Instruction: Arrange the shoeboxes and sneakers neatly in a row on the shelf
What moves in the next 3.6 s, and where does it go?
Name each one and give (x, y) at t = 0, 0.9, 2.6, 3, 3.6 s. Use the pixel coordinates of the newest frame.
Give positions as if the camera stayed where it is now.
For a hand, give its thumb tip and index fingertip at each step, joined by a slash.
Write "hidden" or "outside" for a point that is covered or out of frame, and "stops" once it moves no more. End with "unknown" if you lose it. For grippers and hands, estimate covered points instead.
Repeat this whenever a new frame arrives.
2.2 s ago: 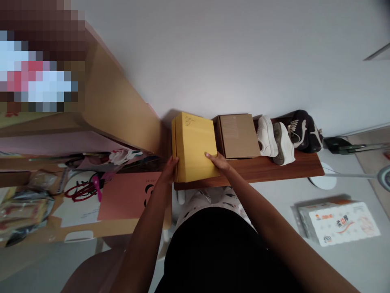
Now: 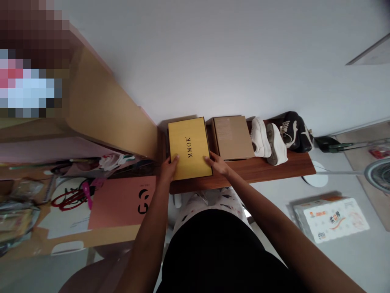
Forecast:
right hand: (204, 158)/(202, 153) (205, 157)/(207, 151) (248, 145)/(244, 141) (244, 157)/(236, 149) (250, 152)/(243, 145)

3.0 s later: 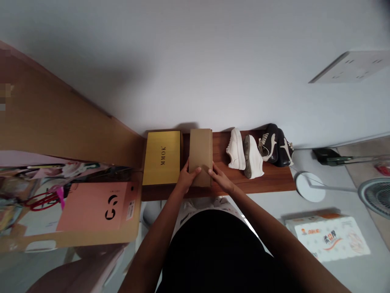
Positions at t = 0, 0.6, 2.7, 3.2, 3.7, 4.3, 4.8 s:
brown cardboard shoebox: (200, 156) (206, 156) (203, 149) stops
white sneaker: (253, 157) (253, 157) (253, 157) (253, 157) (251, 156) (253, 153) (248, 145)
left hand: (201, 169)/(193, 159) (192, 162)/(191, 158) (192, 155)/(191, 154) (226, 165)/(220, 156) (240, 163)/(234, 160) (241, 165)/(237, 161) (240, 162)/(238, 159)

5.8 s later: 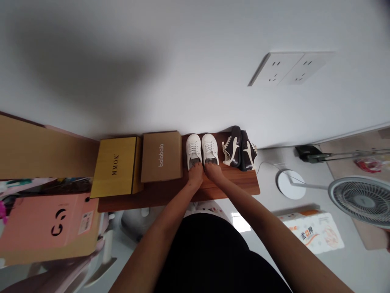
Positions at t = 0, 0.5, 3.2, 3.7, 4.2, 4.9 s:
left hand: (201, 170)/(201, 168) (230, 169)/(227, 159) (254, 215)/(254, 211) (220, 219)/(222, 217) (131, 202)/(136, 214) unknown
right hand: (206, 170)/(206, 170) (247, 166)/(253, 161) unknown

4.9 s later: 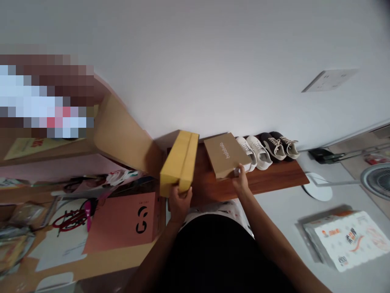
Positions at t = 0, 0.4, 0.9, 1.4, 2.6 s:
right hand: (238, 165)/(238, 168) (223, 176)/(223, 174) (224, 179)/(221, 180) (231, 181)/(226, 177) (271, 163)/(269, 164)

